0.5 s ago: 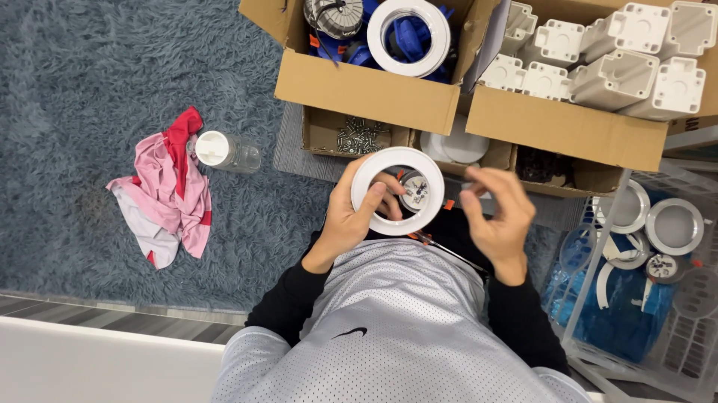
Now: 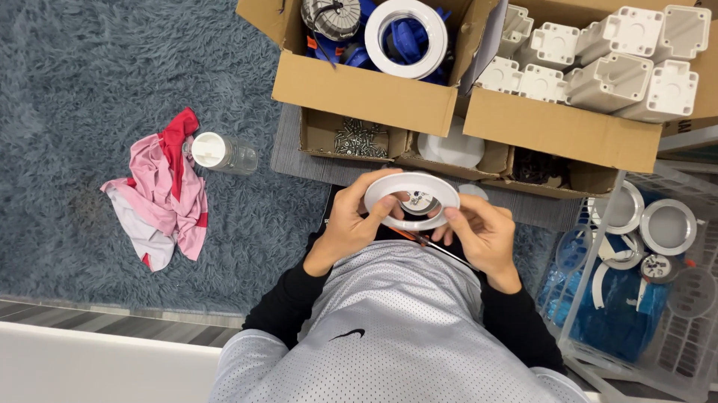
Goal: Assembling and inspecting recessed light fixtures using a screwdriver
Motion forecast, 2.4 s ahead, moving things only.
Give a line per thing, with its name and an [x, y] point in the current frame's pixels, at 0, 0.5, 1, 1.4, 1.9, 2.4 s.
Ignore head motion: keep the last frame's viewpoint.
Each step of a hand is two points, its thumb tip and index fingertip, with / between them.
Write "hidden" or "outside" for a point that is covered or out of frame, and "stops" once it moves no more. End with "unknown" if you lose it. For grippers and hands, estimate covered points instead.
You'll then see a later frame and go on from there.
white light fixture trim ring: [412, 201] [427, 198] [430, 186] [438, 213] [438, 217] [438, 206]
left hand: [394, 198]/[399, 171] [378, 187]/[403, 157] [398, 201]/[403, 167] [401, 207]/[409, 200] [405, 211]/[414, 205] [405, 206]/[416, 194]
right hand: [448, 210]/[443, 201] [461, 207]/[460, 201] [457, 216]/[492, 169] [462, 207]/[469, 206] [459, 214]/[469, 208] [458, 209]/[465, 197]

